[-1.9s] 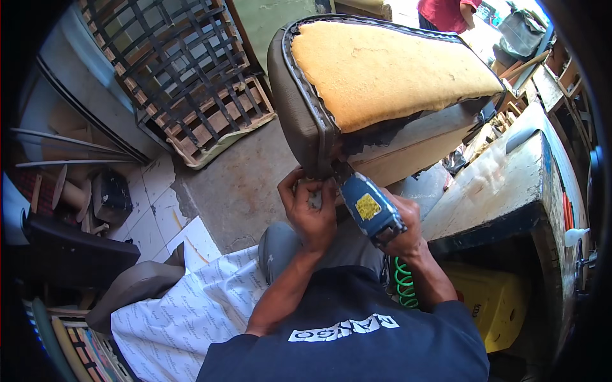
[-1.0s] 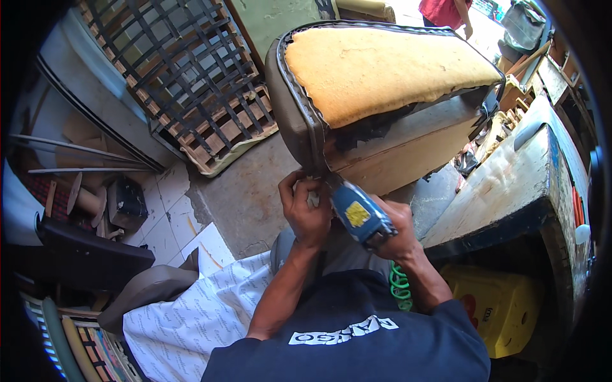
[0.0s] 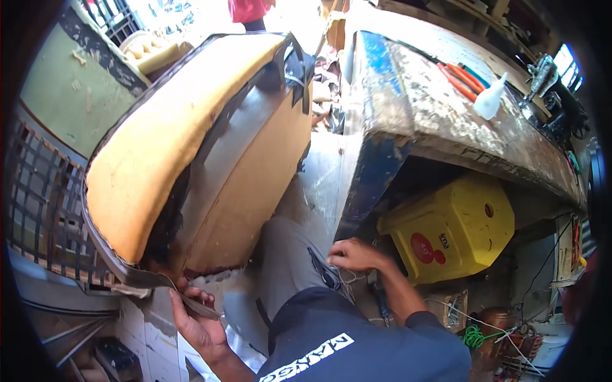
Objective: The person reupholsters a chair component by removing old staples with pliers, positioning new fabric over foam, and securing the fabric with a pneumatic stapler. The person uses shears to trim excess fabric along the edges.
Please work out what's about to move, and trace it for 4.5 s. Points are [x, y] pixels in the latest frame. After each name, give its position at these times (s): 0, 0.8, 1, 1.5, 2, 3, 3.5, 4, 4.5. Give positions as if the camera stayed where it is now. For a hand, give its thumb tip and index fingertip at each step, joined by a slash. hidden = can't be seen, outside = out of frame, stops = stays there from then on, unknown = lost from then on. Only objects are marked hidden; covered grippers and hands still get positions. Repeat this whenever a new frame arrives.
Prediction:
orange-handled shears: [451, 74] [460, 76] [497, 53] [405, 298] [231, 250] [289, 105] [305, 125] [320, 228] hidden
left hand: [168, 290]/[178, 280] [177, 283]/[187, 274] [184, 281]/[193, 272] [187, 283]/[200, 273] [198, 287]/[214, 284] [122, 266]/[117, 249] [125, 269]/[119, 252] [113, 254]/[112, 243] [268, 33]/[269, 23]
right hand: [329, 261]/[330, 258] [473, 86]/[468, 78] [502, 56]/[497, 49] [385, 293]/[383, 210] [239, 278]/[248, 236] [302, 87]/[275, 107] [308, 109]/[293, 125] [298, 201]/[303, 194] [288, 39]/[286, 43]

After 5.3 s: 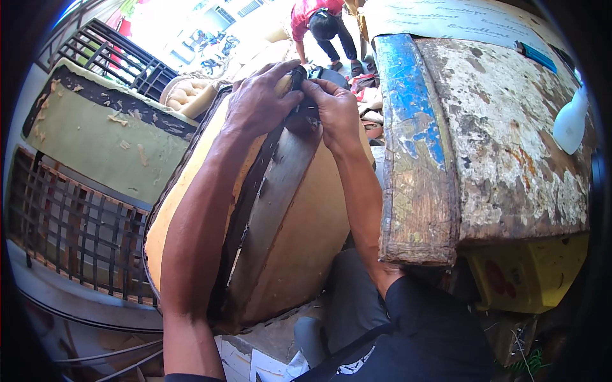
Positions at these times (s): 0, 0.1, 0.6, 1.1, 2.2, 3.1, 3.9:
blue pneumatic stapler: hidden hidden hidden [462, 326] [390, 283] [315, 97] [313, 93]
left hand: [300, 95]/[294, 61] [297, 96]/[293, 60] [292, 94]/[291, 58] [281, 95]/[281, 61] [285, 99]/[280, 63] [282, 99]/[275, 62] [280, 100]/[275, 61]
right hand: [306, 81]/[304, 80] [302, 83]/[300, 83] [310, 122]/[314, 118] [433, 314]/[442, 303] [386, 294]/[392, 282] [317, 104]/[321, 88] [323, 104]/[321, 91]

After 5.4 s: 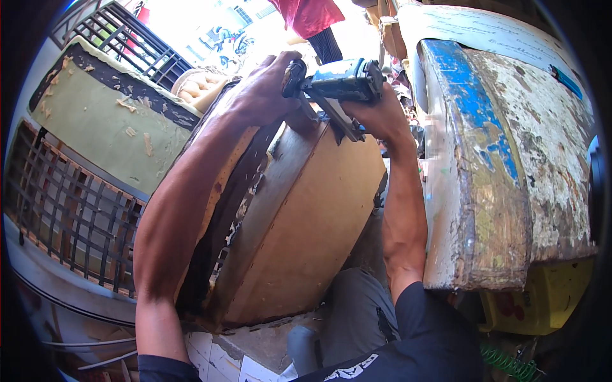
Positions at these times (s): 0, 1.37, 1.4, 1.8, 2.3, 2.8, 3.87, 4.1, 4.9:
blue pneumatic stapler: [340, 84] [458, 314] [460, 314] hidden hidden hidden hidden hidden hidden
gray-brown vinyl panel with white backing: [478, 31] [478, 31] [478, 31] [478, 31] [467, 37] [230, 4] [209, 234] [206, 227] [145, 226]
left hand: [294, 103]/[294, 58] [330, 68]/[314, 59] [336, 73]/[317, 63] [330, 90]/[317, 65] [243, 223]/[248, 182] [178, 31]/[162, 23] [186, 309]/[189, 306] [174, 300]/[178, 299] outside/[263, 368]
right hand: [341, 100]/[338, 88] [453, 333]/[462, 326] [452, 334]/[460, 327] outside/[294, 364] [432, 69]/[436, 45] outside [285, 124]/[301, 121] [293, 111]/[307, 114] [139, 182]/[146, 160]

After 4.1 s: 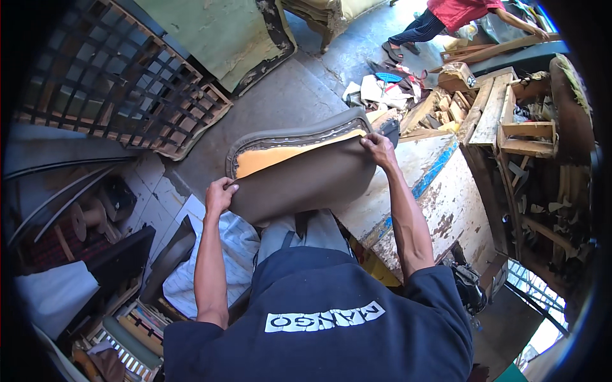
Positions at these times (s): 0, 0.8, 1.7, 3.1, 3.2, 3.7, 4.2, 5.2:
gray-brown vinyl panel with white backing: [304, 180] [285, 179] [293, 182] [301, 174] [299, 175] [302, 175] [295, 166] [323, 157]
left hand: [236, 186]/[233, 183] [298, 246]/[297, 236] [259, 207]/[256, 211] [249, 208]/[248, 212] [245, 209]/[245, 213] [244, 211]/[243, 215] [232, 213]/[230, 215] [349, 152]/[361, 138]
right hand: [363, 139]/[364, 138] [280, 141]/[282, 118] [319, 137]/[323, 130] [363, 125]/[368, 125] [353, 132]/[362, 128] [362, 128]/[368, 132] [354, 125]/[360, 127] [376, 155]/[381, 157]

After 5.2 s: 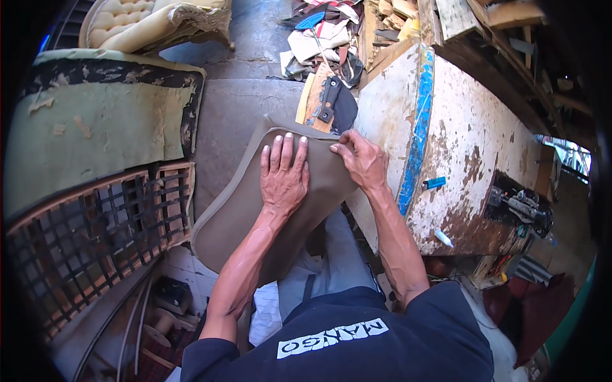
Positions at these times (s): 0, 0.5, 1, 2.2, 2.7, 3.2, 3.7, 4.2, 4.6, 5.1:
blue pneumatic stapler: hidden hidden hidden [326, 227] [335, 239] [348, 260] [366, 187] [364, 187] [361, 192] [360, 197]
gray-brown vinyl panel with white backing: [273, 205] [276, 201] [274, 201] [268, 205] [284, 199] [289, 208] [282, 202] [283, 192] [283, 191] [277, 195]
left hand: [304, 164]/[304, 139] [322, 176]/[330, 153] [327, 178]/[333, 152] [298, 152]/[305, 119] [308, 158]/[313, 133] [332, 144]/[331, 132] [335, 146]/[333, 143] [337, 152]/[337, 146] [337, 153]/[338, 146] [311, 169]/[320, 154]
right hand: [336, 146]/[344, 142] [334, 145]/[344, 141] [353, 147]/[356, 145] [346, 229]/[351, 226] [352, 220]/[356, 219] [342, 269]/[346, 267] [347, 200]/[346, 203] [345, 197]/[347, 200] [340, 202]/[343, 198] [335, 211]/[339, 212]

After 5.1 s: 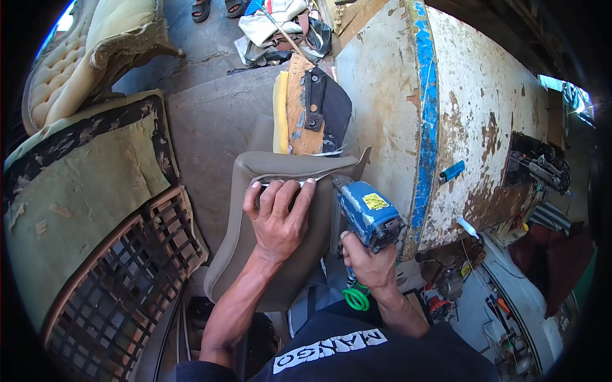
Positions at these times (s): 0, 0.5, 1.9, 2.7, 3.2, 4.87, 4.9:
blue pneumatic stapler: [368, 213] [362, 217] [523, 155] [287, 299] [243, 293] [250, 292] [251, 291]
gray-brown vinyl panel with white backing: [273, 244] [270, 245] [280, 223] [260, 257] [241, 283] stops
left hand: [303, 197]/[309, 179] [299, 187]/[285, 189] [219, 296]/[209, 297] [236, 282]/[234, 289] [229, 286]/[227, 281] [235, 289]/[225, 288] [236, 288]/[225, 287]
right hand: [343, 237]/[348, 235] [336, 240]/[341, 238] [513, 165]/[522, 158] [306, 321]/[305, 311] [261, 308]/[243, 292] [265, 308]/[251, 293] [266, 308]/[252, 293]

